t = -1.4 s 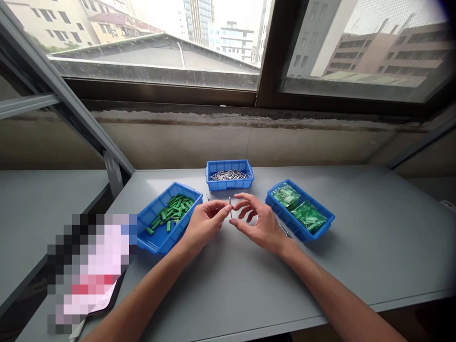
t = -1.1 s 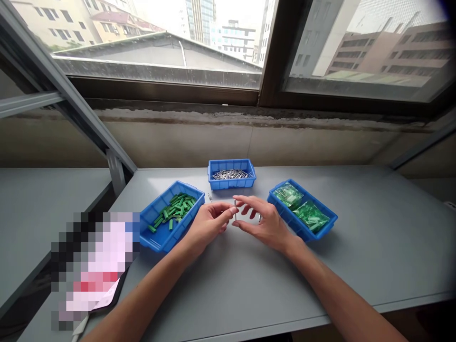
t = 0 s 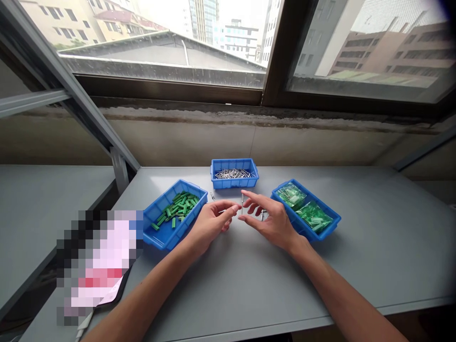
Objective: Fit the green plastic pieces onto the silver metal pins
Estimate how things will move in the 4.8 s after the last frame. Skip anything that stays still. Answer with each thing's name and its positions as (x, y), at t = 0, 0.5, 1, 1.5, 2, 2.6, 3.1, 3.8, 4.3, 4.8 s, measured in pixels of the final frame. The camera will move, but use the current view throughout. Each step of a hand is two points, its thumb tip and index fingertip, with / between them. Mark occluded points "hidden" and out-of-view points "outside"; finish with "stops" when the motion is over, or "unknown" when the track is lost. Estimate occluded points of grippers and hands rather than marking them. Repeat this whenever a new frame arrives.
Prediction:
silver metal pin: (242, 204) (238, 211) (241, 202) (240, 190) hidden hidden hidden hidden hidden hidden
silver metal pin: (213, 197) (213, 197) (213, 197) (213, 197) (213, 197) (217, 206) (241, 201) (237, 208) (241, 213) (245, 205)
left hand: (241, 206)/(243, 211) (238, 203)/(240, 208) (240, 205)/(239, 204) (239, 203)/(237, 212) (211, 200)/(201, 219) (199, 196)/(197, 215) (239, 207)/(239, 207) (237, 205)/(236, 206) (239, 206)/(242, 208) (239, 205)/(241, 204)
right hand: (241, 218)/(240, 192) (240, 222)/(235, 200) (249, 203)/(247, 202) (249, 192)/(248, 195) (219, 203)/(215, 197) (222, 207)/(218, 204) (241, 206)/(238, 204) (238, 217)/(236, 199) (238, 225)/(234, 200) (243, 215)/(241, 194)

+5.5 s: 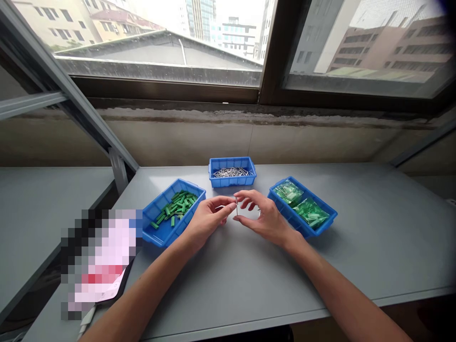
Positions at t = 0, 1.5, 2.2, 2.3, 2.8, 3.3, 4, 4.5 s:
silver metal pin: (237, 207) (237, 199) (233, 178) (228, 167) hidden hidden hidden hidden
silver metal pin: hidden hidden hidden hidden (258, 210) (249, 203) (234, 205) (231, 199)
left hand: (237, 205)/(238, 203) (234, 202)/(231, 203) (226, 195)/(229, 214) (227, 196)/(230, 214) (230, 199)/(231, 219) (231, 199)/(235, 214) (238, 205)/(237, 209) (234, 202)/(233, 206)
right hand: (239, 218)/(235, 198) (245, 201)/(243, 198) (242, 180)/(239, 183) (235, 171)/(234, 171) (259, 214)/(258, 206) (251, 206)/(248, 204) (237, 216)/(236, 208) (237, 219)/(238, 191)

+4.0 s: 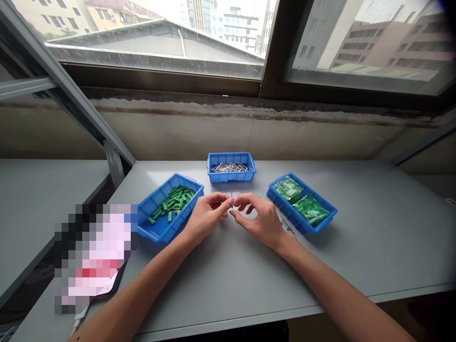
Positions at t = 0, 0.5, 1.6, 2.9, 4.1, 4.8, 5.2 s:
left hand: (237, 201)/(235, 204) (233, 197)/(231, 202) (242, 208)/(243, 209) (232, 197)/(231, 199) (234, 199)/(233, 206) (241, 207)/(239, 210) (238, 206)/(235, 209)
right hand: (235, 211)/(235, 204) (235, 214)/(236, 186) (239, 208)/(238, 189) (243, 202)/(239, 203) (260, 203)/(261, 207) (240, 200)/(240, 203) (238, 215)/(239, 188)

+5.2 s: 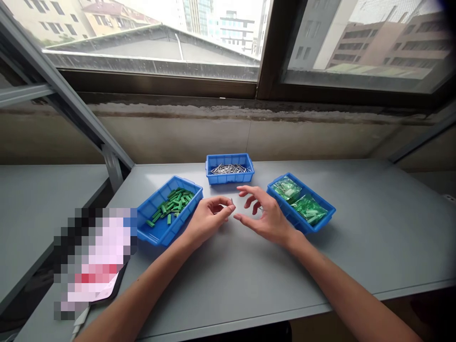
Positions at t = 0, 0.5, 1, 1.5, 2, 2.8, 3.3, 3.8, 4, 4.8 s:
silver metal pin: (232, 202) (235, 208) (243, 202) (241, 201) (235, 197) (235, 201) (237, 201) (239, 206) hidden hidden
left hand: (237, 207)/(234, 210) (238, 210)/(237, 216) (237, 206)/(238, 212) (243, 208)/(243, 206) (234, 200)/(234, 200) (233, 205)/(234, 204) (234, 204)/(233, 203) (239, 209)/(237, 207) (237, 208)/(238, 206) (234, 206)/(235, 210)
right hand: (237, 216)/(237, 189) (238, 217)/(232, 200) (243, 208)/(241, 197) (242, 205)/(243, 194) (239, 203)/(236, 195) (242, 204)/(239, 202) (241, 204)/(241, 198) (241, 206)/(237, 207) (240, 207)/(238, 206) (242, 167)/(240, 171)

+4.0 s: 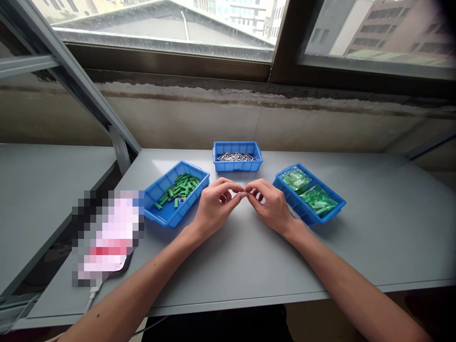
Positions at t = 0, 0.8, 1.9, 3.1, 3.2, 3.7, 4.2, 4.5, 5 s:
right hand: (248, 194)/(245, 194) (252, 154)/(249, 158) (243, 190)/(240, 188) (245, 195)/(239, 191) (245, 195)/(239, 191) (244, 195)/(239, 190) (248, 191)/(243, 187) stops

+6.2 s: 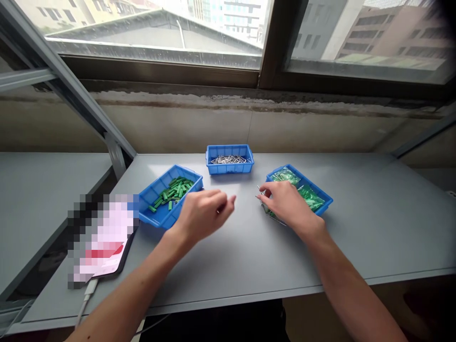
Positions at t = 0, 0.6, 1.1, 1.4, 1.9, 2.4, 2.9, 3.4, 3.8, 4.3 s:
silver metal pin: hidden hidden (242, 197) (235, 192) (236, 195) (234, 197) (238, 192) (237, 185) stops
left hand: (231, 198)/(216, 214) (244, 212)/(231, 224) (241, 202)/(242, 202) (240, 197)/(239, 202) (241, 195)/(239, 197) (238, 194)/(240, 197) (241, 197)/(243, 196) (233, 188)/(233, 189) (231, 187)/(231, 188) (228, 185)/(227, 187)
right hand: (258, 195)/(259, 199) (258, 193)/(253, 187) (240, 190)/(240, 183) (238, 203)/(233, 185) (237, 206)/(234, 186) (237, 207)/(233, 185) (241, 202)/(233, 183) (247, 186)/(243, 185) stops

